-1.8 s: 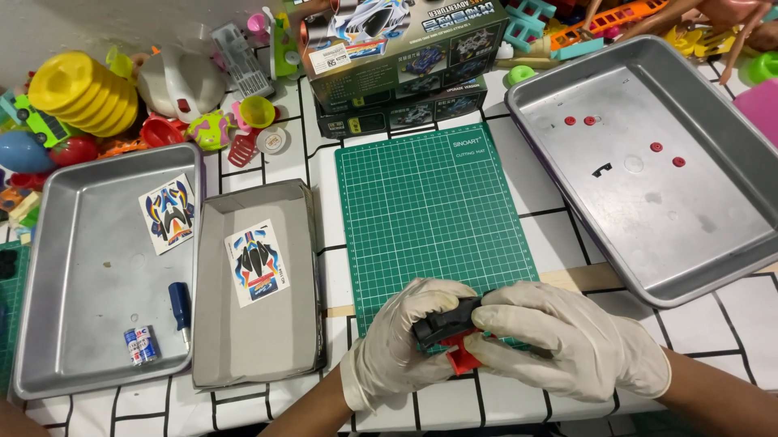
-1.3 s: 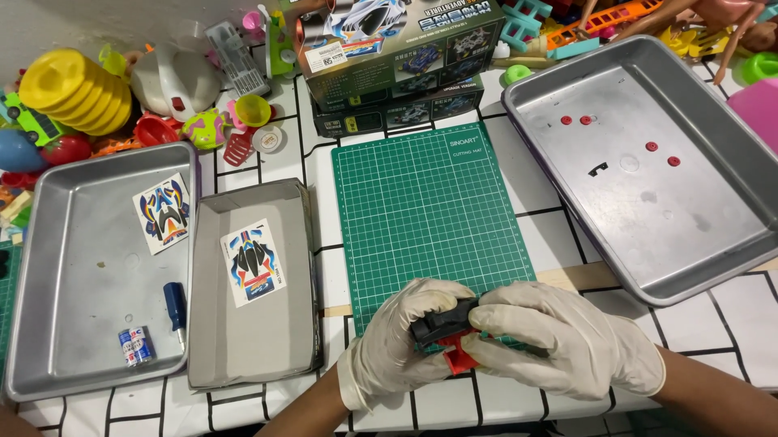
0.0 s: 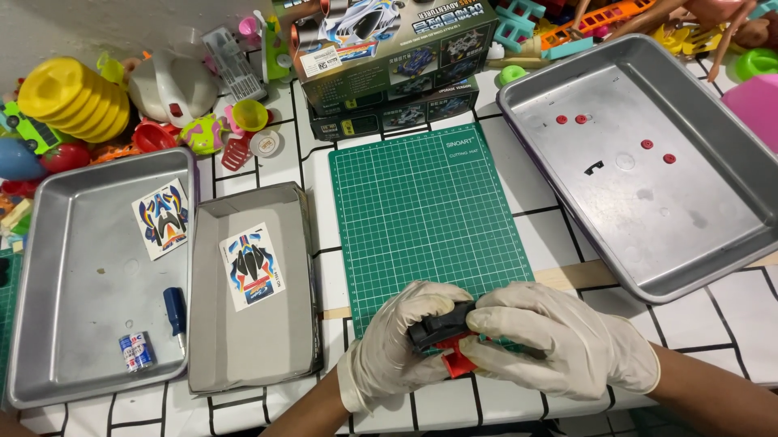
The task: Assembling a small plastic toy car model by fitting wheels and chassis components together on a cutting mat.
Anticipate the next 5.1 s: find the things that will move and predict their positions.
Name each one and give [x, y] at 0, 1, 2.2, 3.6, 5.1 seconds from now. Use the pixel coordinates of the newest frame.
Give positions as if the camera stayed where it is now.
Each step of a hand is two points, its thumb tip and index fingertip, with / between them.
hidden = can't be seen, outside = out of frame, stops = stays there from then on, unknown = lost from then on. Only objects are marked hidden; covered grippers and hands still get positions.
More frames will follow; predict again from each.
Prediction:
red and black toy car: [445, 335] [442, 284] [426, 287] [439, 309] [439, 295]
left hand: [455, 360]/[455, 309] [446, 297]/[420, 265] [420, 292]/[408, 270] [448, 319]/[440, 300] [456, 301]/[434, 265]
right hand: [480, 348]/[469, 341] [599, 177]/[588, 169] [439, 293]/[442, 286] [483, 311]/[472, 278] [675, 152]/[674, 128]

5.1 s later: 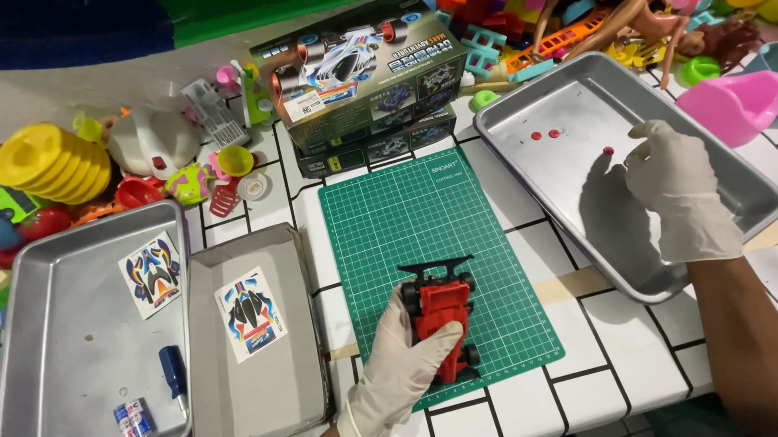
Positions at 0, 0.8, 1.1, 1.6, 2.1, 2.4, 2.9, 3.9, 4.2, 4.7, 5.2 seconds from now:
red and black toy car: [441, 320] [445, 329] [446, 328] [444, 329] [445, 328] [444, 328] [444, 329] [462, 342] [458, 343] [466, 354] [470, 360]
small red roller wheel: [627, 165] [531, 231] [483, 263] [480, 264] [480, 269] [477, 267] [481, 267] [508, 293] [510, 298] [521, 318] [530, 332]
small red roller wheel: [608, 151] [608, 151] [608, 151] [608, 151] [608, 151] [608, 151] [608, 151] [608, 151] [602, 156] [543, 184] [481, 286]
left hand: [458, 326]/[432, 290] [461, 325]/[446, 300] [460, 324]/[447, 302] [461, 327]/[448, 300] [460, 329]/[448, 304] [457, 325]/[446, 296] [455, 328]/[444, 300] [477, 344]/[469, 313] [472, 344]/[464, 318] [480, 359]/[481, 336] [490, 366]/[486, 348]
right hand: [640, 159]/[635, 137] [486, 271]/[484, 252] [486, 272]/[481, 253] [486, 274]/[479, 249] [482, 277]/[481, 264] [481, 279]/[482, 262] [482, 280]/[486, 256] [613, 153]/[614, 125] [615, 163]/[595, 159] [546, 200]/[537, 183] [481, 295]/[467, 283]

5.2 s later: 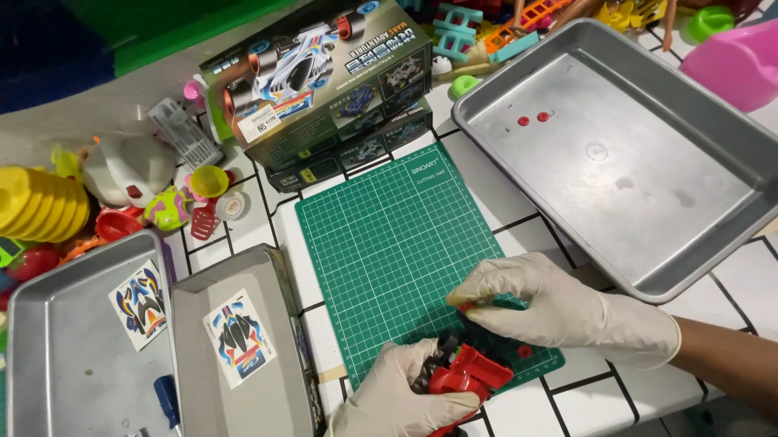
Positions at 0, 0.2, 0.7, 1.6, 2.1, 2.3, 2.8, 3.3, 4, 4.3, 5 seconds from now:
red and black toy car: [462, 382] [461, 386] [459, 381] [457, 378] [439, 346] [439, 340] [435, 333] [405, 314] [397, 306] stops
small red roller wheel: [524, 352] [525, 353] hidden hidden [478, 280] [463, 265] [444, 257] [389, 239] [378, 236] stops
small red roller wheel: [464, 307] [464, 312] [440, 316] [432, 312] [386, 281] [377, 285] [365, 288] [328, 293] [323, 288] stops
small red roller wheel: [542, 117] [542, 117] [542, 117] [542, 117] [542, 117] [542, 117] [546, 119] [520, 188] [470, 323] [471, 332] [465, 330]
left hand: [481, 392]/[481, 365] [481, 392]/[472, 374] [477, 393]/[465, 379] [476, 389]/[440, 385] [443, 350]/[443, 320] [447, 353]/[442, 311] [441, 340]/[430, 307] [412, 326]/[382, 285] [406, 322]/[373, 285] [403, 319]/[375, 279] [401, 320]/[379, 288]
right hand: [468, 313]/[452, 301] [470, 317]/[463, 310] [464, 318]/[449, 309] [465, 308]/[462, 302] [538, 216]/[527, 202] [548, 168]/[546, 153] [555, 127]/[552, 128] [507, 273]/[490, 273] [476, 326]/[467, 320] [477, 340]/[460, 324] [476, 344]/[460, 320]

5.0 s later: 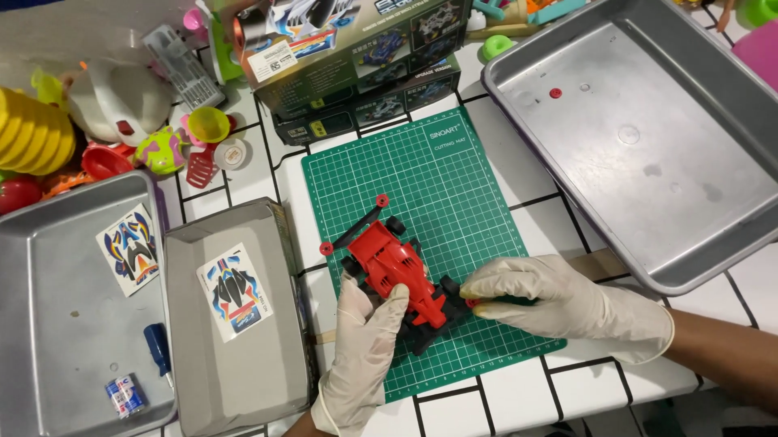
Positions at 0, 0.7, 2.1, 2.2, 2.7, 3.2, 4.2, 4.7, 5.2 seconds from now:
small red roller wheel: [382, 200] [382, 199] [370, 205] [363, 208] [370, 204] [356, 207] [359, 205] stops
small red roller wheel: [326, 248] [326, 246] [318, 260] [315, 264] [322, 262] [311, 265] stops
small red roller wheel: [470, 302] [471, 303] [465, 302] [466, 300] [473, 290] [453, 287] [458, 287] stops
small red roller wheel: [556, 92] [556, 92] [478, 272] [471, 287] [441, 354] [417, 336] [422, 343] stops
right hand: [479, 317]/[466, 292] [482, 319]/[515, 314] [490, 271]/[477, 268] [461, 327]/[452, 315] [445, 364]/[434, 341] [436, 356]/[427, 344] [431, 342]/[429, 334] [432, 351]/[431, 333] [441, 347]/[430, 338]

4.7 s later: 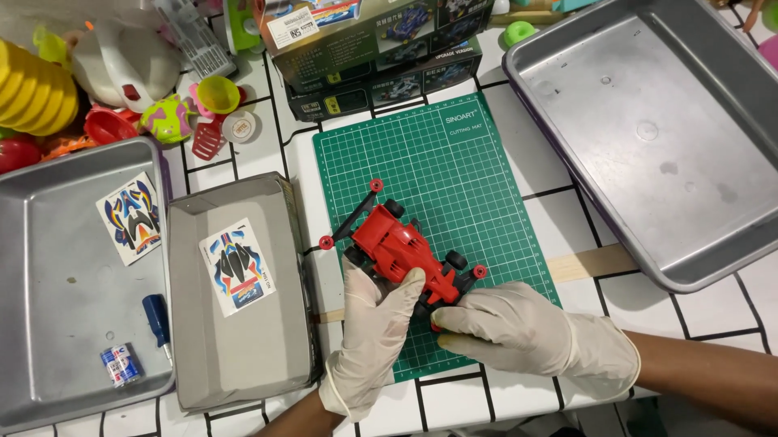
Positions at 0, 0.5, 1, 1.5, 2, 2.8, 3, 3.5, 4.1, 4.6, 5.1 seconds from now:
red and black toy car: [402, 255] [403, 255] [401, 253] [400, 253] [401, 253] [401, 253] [400, 252] [404, 257] [437, 277] [443, 283] [443, 279]
small red roller wheel: [376, 185] [377, 185] [375, 185] [375, 184] [375, 184] [376, 185] [374, 184] [382, 187] [449, 197] [457, 206] [456, 202]
small red roller wheel: [326, 242] [327, 241] [326, 242] [326, 241] [326, 240] [327, 241] [326, 240] [331, 242] [378, 220] [388, 220] [387, 217]
small red roller wheel: [479, 272] [481, 271] [479, 269] [478, 269] [480, 269] [480, 270] [479, 269] [484, 274] [498, 333] [501, 344] [500, 339]
small red roller wheel: [435, 327] [433, 329] [431, 331] [429, 333] [431, 334] [431, 337] [429, 342] [427, 351] [424, 361] stops
left hand: [419, 274]/[394, 243] [421, 271]/[387, 231] [420, 273]/[387, 240] [420, 272]/[393, 242] [418, 272]/[395, 244] [419, 271]/[392, 238] [419, 272]/[392, 238] [421, 271]/[395, 236] [447, 295]/[421, 246] [453, 293]/[440, 245] [454, 290]/[438, 243]
right hand: [440, 336]/[441, 317] [448, 333]/[439, 322] [450, 327]/[432, 325] [433, 336]/[432, 326] [441, 338]/[428, 316] [438, 335]/[425, 318] [446, 339]/[431, 324] [458, 348]/[431, 345] [587, 121]/[579, 99] [559, 83]/[549, 69] [550, 85]/[551, 60]

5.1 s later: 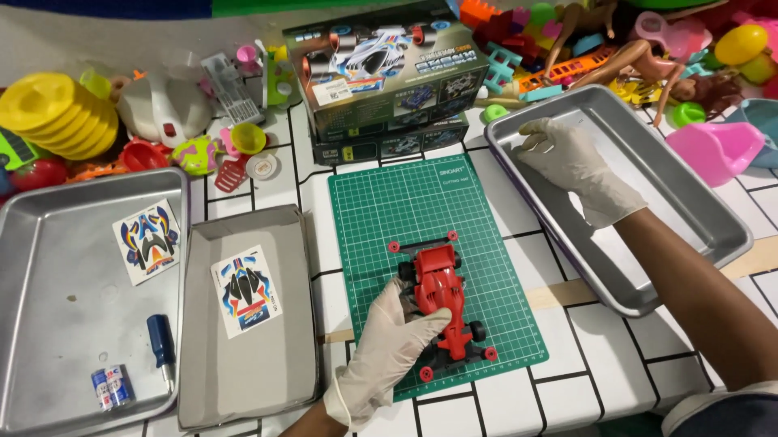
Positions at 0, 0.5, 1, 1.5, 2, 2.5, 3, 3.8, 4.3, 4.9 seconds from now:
small red roller wheel: [452, 235] [455, 238] [458, 241] [465, 247] stops
left hand: [451, 309]/[435, 271] [448, 311]/[423, 277] [450, 316]/[430, 279] [455, 320]/[435, 280] stops
right hand: [520, 154]/[520, 136] [524, 152]/[521, 134] [504, 189]/[507, 146] [474, 246]/[483, 217] [472, 248]/[478, 229] [473, 248]/[476, 234] stops

